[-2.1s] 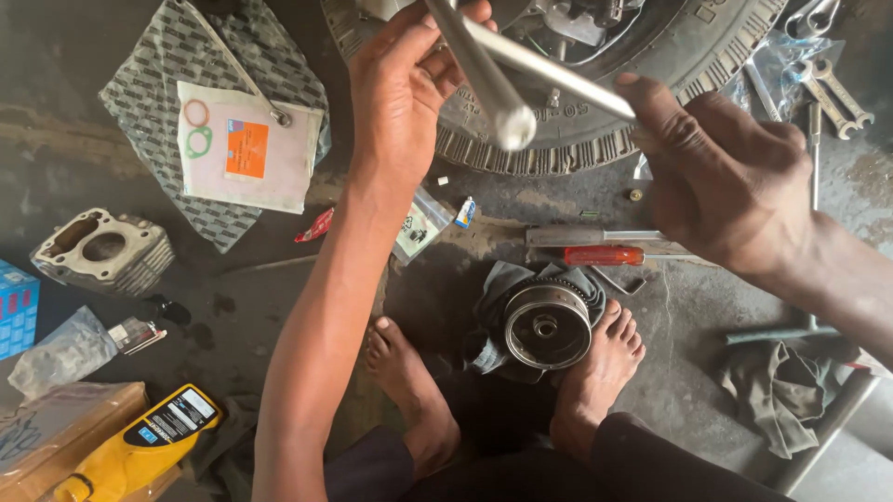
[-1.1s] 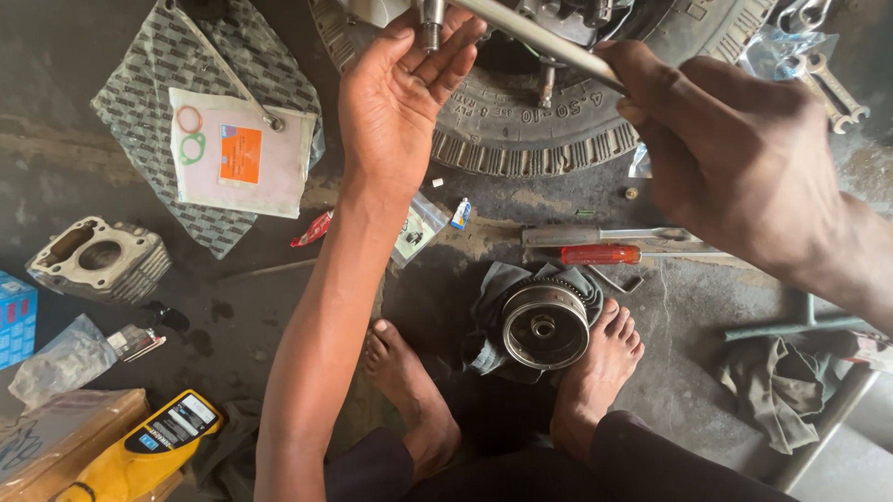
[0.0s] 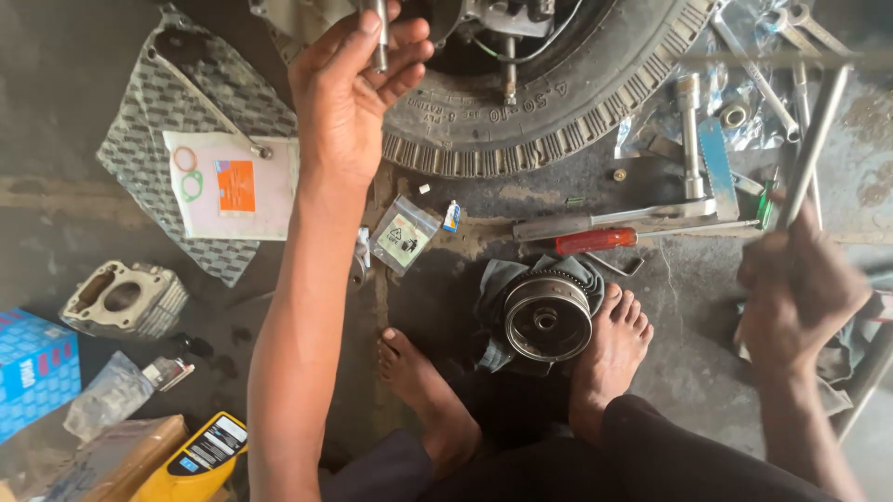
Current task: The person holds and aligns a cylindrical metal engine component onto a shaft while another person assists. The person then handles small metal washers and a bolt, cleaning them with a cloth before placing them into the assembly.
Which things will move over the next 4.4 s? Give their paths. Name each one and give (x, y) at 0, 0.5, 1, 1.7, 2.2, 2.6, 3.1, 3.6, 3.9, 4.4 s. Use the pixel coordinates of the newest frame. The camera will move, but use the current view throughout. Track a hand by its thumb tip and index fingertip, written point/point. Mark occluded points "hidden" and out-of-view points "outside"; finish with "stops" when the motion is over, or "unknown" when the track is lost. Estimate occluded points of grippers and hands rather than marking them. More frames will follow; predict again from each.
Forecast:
silver T-handle socket wrench: (798, 188) (780, 275) (737, 263) stops
cylindrical metal flywheel rotor with gear: (547, 317) (547, 317) (547, 317) (545, 311) (534, 321) (500, 326) (434, 240) (395, 156) (374, 117) (359, 101)
left hand: (368, 22)/(391, 13) (412, 171)/(434, 158) (504, 310)/(512, 287) (528, 316)/(514, 275) (499, 324)/(497, 281) (480, 327)/(465, 286) (414, 229)/(392, 204) (363, 209)/(344, 143) (360, 177)/(332, 101) (377, 154)/(334, 62)
right hand: (772, 250)/(796, 192) (748, 288)/(743, 273) (702, 290)/(714, 284) (554, 314)/(577, 267) (550, 336)/(555, 282) (517, 316)/(521, 247) (446, 213)/(448, 165) (440, 213)/(458, 114) (420, 177)/(438, 49) (420, 148)/(394, 25)

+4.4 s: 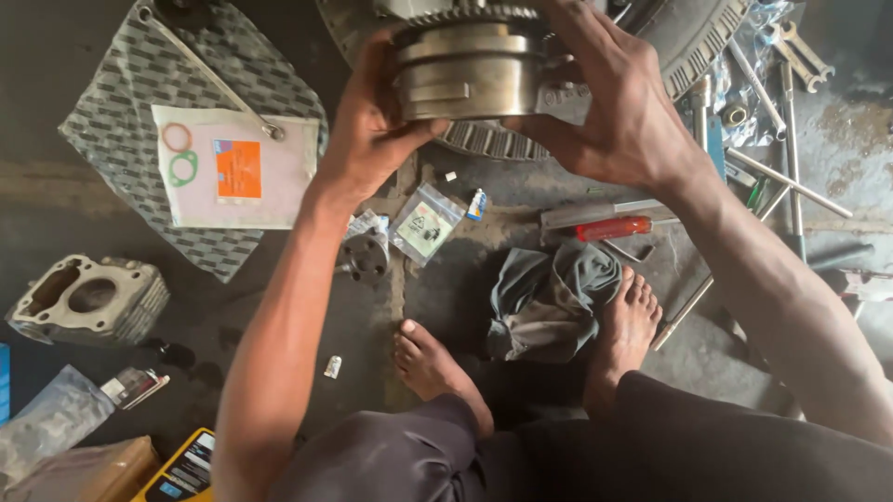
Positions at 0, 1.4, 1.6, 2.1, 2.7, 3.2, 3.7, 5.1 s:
cylindrical metal flywheel rotor with gear: (466, 67) (515, 189) (522, 226) (548, 307) (553, 316) (545, 316) (525, 285) (469, 81)
left hand: (448, 128)/(416, 30) (503, 225)/(466, 153) (505, 237)/(475, 189) (532, 302)/(523, 253) (529, 307)/(543, 262) (538, 310)/(549, 259) (494, 271)/(498, 223) (449, 160)/(427, 65)
right hand: (522, 117)/outside (557, 232)/(553, 138) (555, 260)/(542, 176) (587, 285)/(552, 271) (587, 312)/(556, 286) (620, 258)/(551, 150) (546, 343)/(557, 249) (503, 137)/(525, 45)

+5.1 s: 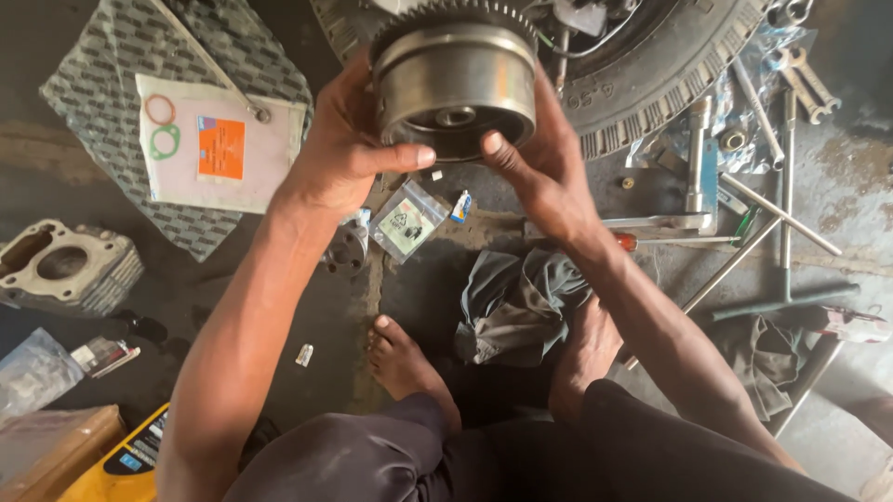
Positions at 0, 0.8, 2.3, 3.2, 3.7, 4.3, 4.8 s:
cylindrical metal flywheel rotor with gear: (455, 84) (458, 84) (477, 51) (484, 42) (483, 38) (478, 47) (486, 34)
left hand: (429, 165)/(414, 61) (421, 139)/(452, 39) (451, 111)/outside (463, 127)/outside (448, 119)/outside (455, 125)/outside (509, 88)/(450, 27)
right hand: (487, 147)/(523, 50) (470, 143)/(471, 88) (484, 109)/(482, 62) (501, 90)/(503, 29) (508, 84)/(506, 46) (503, 89)/(502, 48) (503, 82)/(509, 43)

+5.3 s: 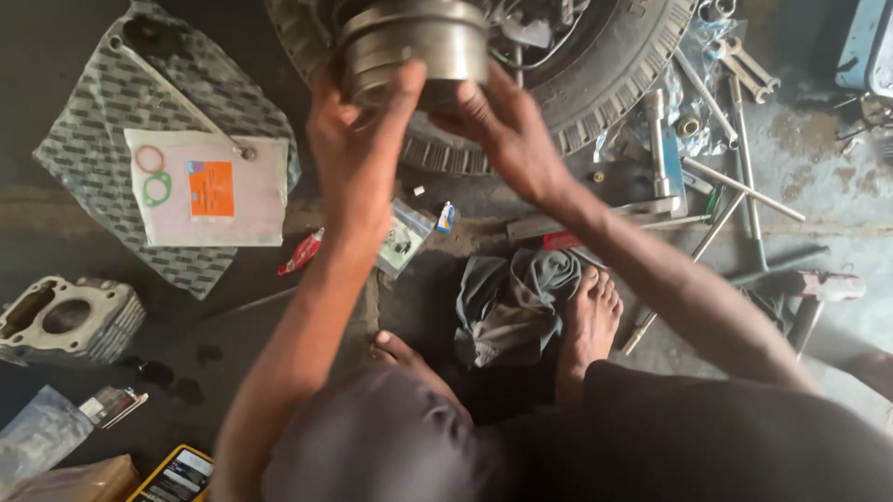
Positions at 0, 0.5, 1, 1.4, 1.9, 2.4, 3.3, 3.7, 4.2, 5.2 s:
cylindrical metal flywheel rotor with gear: (416, 49) (411, 75) (396, 54) (406, 50) (416, 51) (403, 48) (410, 33) (410, 25) (414, 26) (381, 34)
left hand: (411, 71)/(373, 33) (432, 89)/(327, 39) (377, 73)/(340, 54) (413, 63)/(339, 51) (427, 60)/(354, 43) (425, 72)/(346, 53) (376, 88)/(357, 76) (396, 78)/(409, 80) (407, 86)/(415, 84) (328, 28)/(392, 25)
right hand: (470, 92)/(453, 54) (445, 89)/(431, 99) (433, 102)/(432, 82) (454, 133)/(461, 102) (461, 137)/(465, 104) (455, 140)/(456, 107) (456, 85)/(465, 78) (470, 57)/(474, 52) (478, 57)/(472, 60) (474, 81)/(491, 23)

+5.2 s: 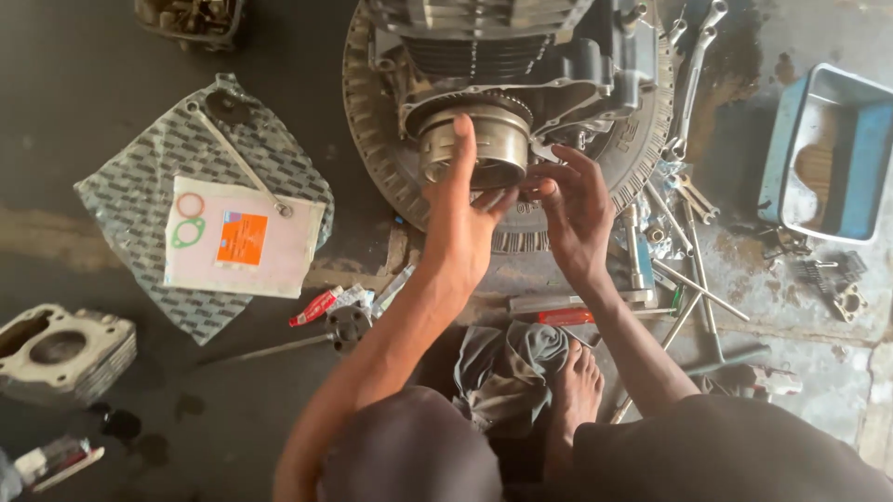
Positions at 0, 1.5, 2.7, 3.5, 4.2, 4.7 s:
cylindrical metal flywheel rotor with gear: (476, 144) (485, 155) (479, 120) (461, 131) stops
left hand: (455, 135)/(473, 138) (421, 153)/(436, 143) (547, 141)/(431, 122) (524, 164)/(399, 167) (502, 166)/(436, 129) (516, 161)/(418, 130)
right hand: (543, 184)/(555, 148) (622, 38)/outside (596, 16)/(570, 23) (593, 22)/(584, 45) (607, 29)/(615, 40) (624, 48)/(604, 15)

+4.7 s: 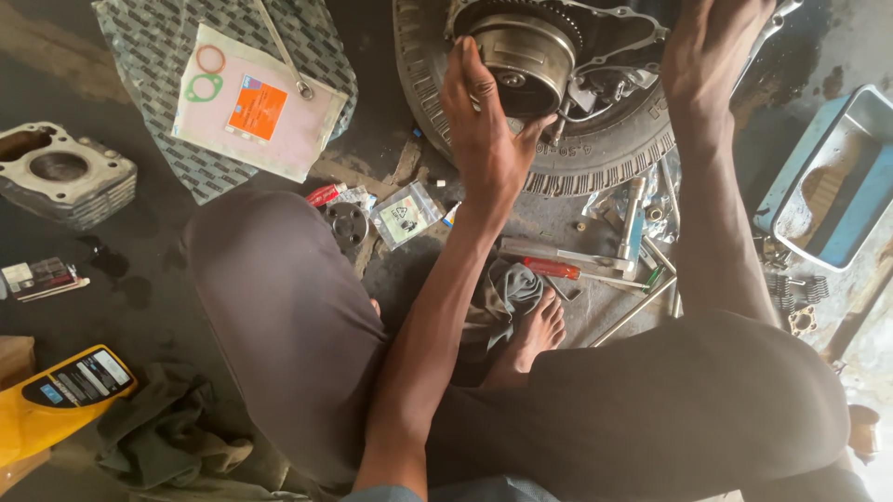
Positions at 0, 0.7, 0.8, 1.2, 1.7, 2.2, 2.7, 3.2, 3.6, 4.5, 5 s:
cylindrical metal flywheel rotor with gear: (519, 64) (530, 56) (530, 56) (539, 57) (524, 56) (529, 47) (521, 38) (531, 37) (526, 28) (526, 28) outside
left hand: (560, 117)/(468, 45) (509, 121)/(402, 107) (504, 103)/(402, 108) (500, 67)/(394, 72) (493, 60)/(397, 68) (498, 53)/(403, 55) (511, 45)/(413, 40) (526, 59)/(432, 39) (460, 200)/(407, 107) (523, 94)/(419, 60) (558, 38)/(442, 35)
right hand: (718, 22)/outside outside outside outside outside outside outside outside outside (738, 15)/outside (741, 0)/outside

